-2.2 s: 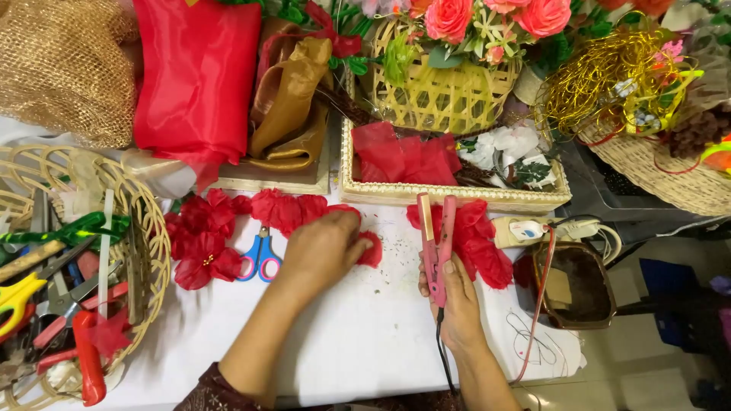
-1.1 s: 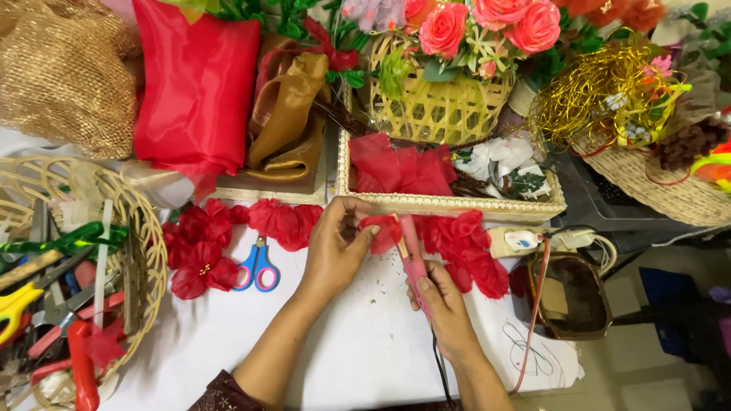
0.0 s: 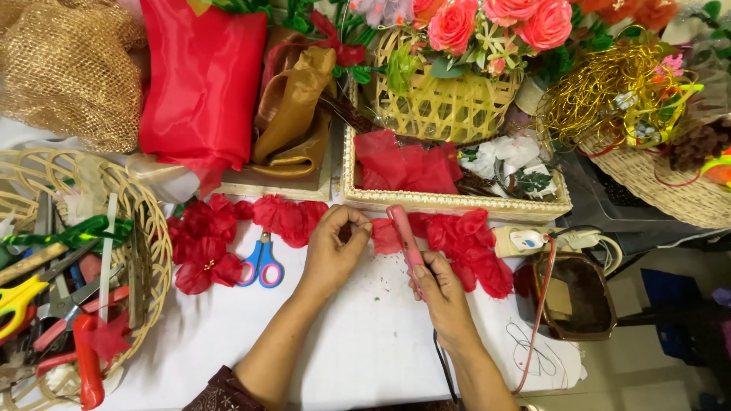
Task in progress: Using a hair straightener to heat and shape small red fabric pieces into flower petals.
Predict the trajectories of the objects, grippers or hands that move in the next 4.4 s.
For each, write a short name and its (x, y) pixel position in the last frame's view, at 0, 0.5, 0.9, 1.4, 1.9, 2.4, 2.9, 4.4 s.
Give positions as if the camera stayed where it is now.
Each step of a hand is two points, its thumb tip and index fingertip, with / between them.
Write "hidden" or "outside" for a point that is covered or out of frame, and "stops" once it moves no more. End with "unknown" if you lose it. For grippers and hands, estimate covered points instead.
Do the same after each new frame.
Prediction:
pink hair straightener: (410, 251) (410, 250) (405, 252) (405, 253) (415, 255) (410, 256) (404, 255) (454, 260)
right hand: (417, 268)/(409, 262) (418, 268)/(410, 261) (413, 269)/(405, 264) (412, 270)/(404, 262) (423, 272)/(412, 262) (420, 277)/(413, 269) (410, 270)/(401, 267) (461, 276)/(450, 266)

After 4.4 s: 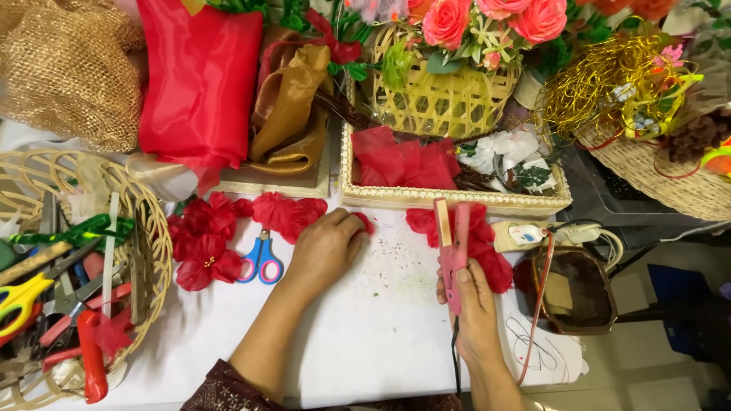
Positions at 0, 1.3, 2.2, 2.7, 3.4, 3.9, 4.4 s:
pink hair straightener: (452, 256) (414, 242) (415, 243) (417, 243) (412, 244) (403, 248) (405, 247)
red fabric petal: (363, 223) (365, 216) (359, 224) (364, 221) (364, 213) (373, 216) (377, 215)
left hand: (363, 236)/(355, 234) (350, 216)/(351, 204) (343, 213)/(351, 208) (356, 220)/(350, 208) (357, 219)/(347, 209) (369, 226)/(360, 209) (363, 219)/(369, 207)
right hand: (458, 272)/(448, 262) (420, 260)/(413, 254) (422, 261)/(414, 255) (422, 262)/(414, 257) (419, 265)/(411, 257) (410, 269)/(406, 254) (411, 267)/(407, 254)

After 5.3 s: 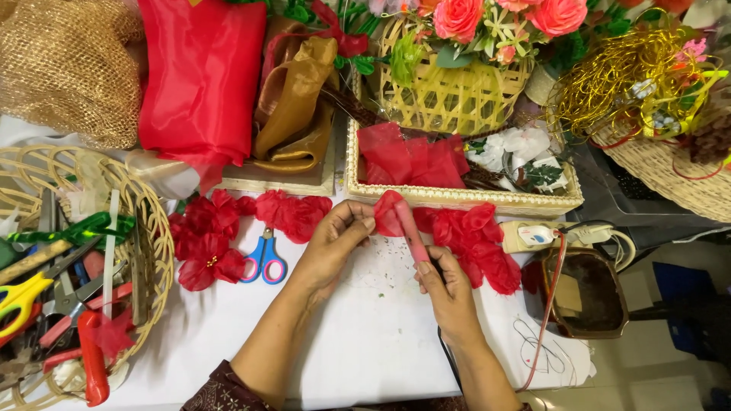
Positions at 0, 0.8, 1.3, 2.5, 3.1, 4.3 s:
pink hair straightener: (417, 245) (417, 245) (410, 248) (404, 242) (404, 242) (396, 242)
red fabric petal: (388, 215) (387, 216) (372, 216) (374, 223) (373, 216) (367, 223)
left hand: (372, 222)/(375, 217) (376, 222)/(371, 226) (354, 207)/(353, 212) (364, 218)/(363, 206) (365, 220)/(358, 224) (362, 220)/(351, 207)
right hand: (422, 265)/(417, 253) (423, 265)/(418, 253) (419, 269)/(413, 254) (411, 260)/(403, 252) (409, 259)/(403, 253) (406, 261)/(397, 258)

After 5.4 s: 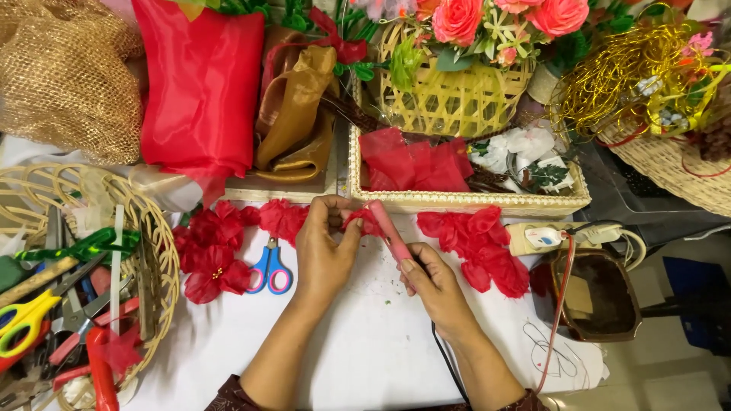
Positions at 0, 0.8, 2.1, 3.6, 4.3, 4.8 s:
left hand: (357, 222)/(347, 206) (365, 223)/(359, 205) (367, 223)/(367, 220) (353, 215)/(354, 204) (372, 221)/(369, 212) (366, 218)/(360, 214)

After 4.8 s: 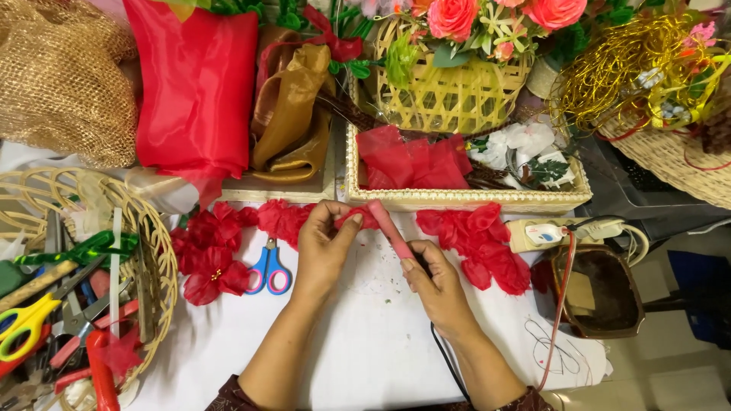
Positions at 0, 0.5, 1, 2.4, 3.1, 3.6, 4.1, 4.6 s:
red fabric petal: (361, 218) (364, 223) (365, 221) (362, 222) (370, 222) (376, 220) (373, 221) (369, 219)
left hand: (364, 216)/(358, 213) (360, 222)/(350, 213) (351, 221)/(350, 214) (349, 218)/(347, 203) (356, 220)/(351, 202) (362, 218)/(359, 212) (358, 218)/(357, 216) (352, 213)/(350, 215)

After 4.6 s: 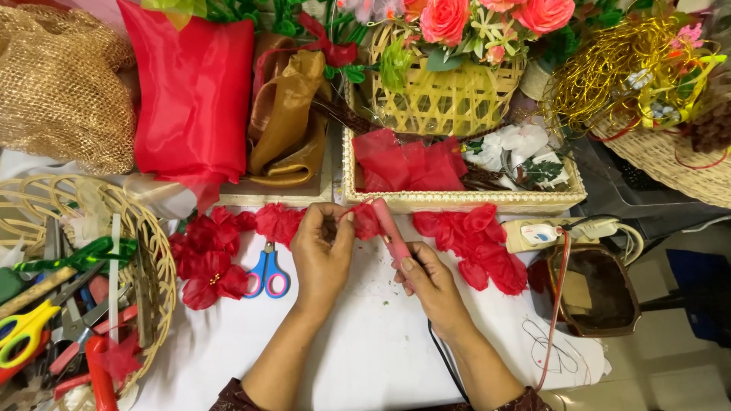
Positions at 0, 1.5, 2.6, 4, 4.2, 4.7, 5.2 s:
left hand: (348, 216)/(347, 217) (354, 225)/(353, 226) (358, 223)/(353, 232) (348, 219)/(348, 217) (347, 221)/(350, 218) stops

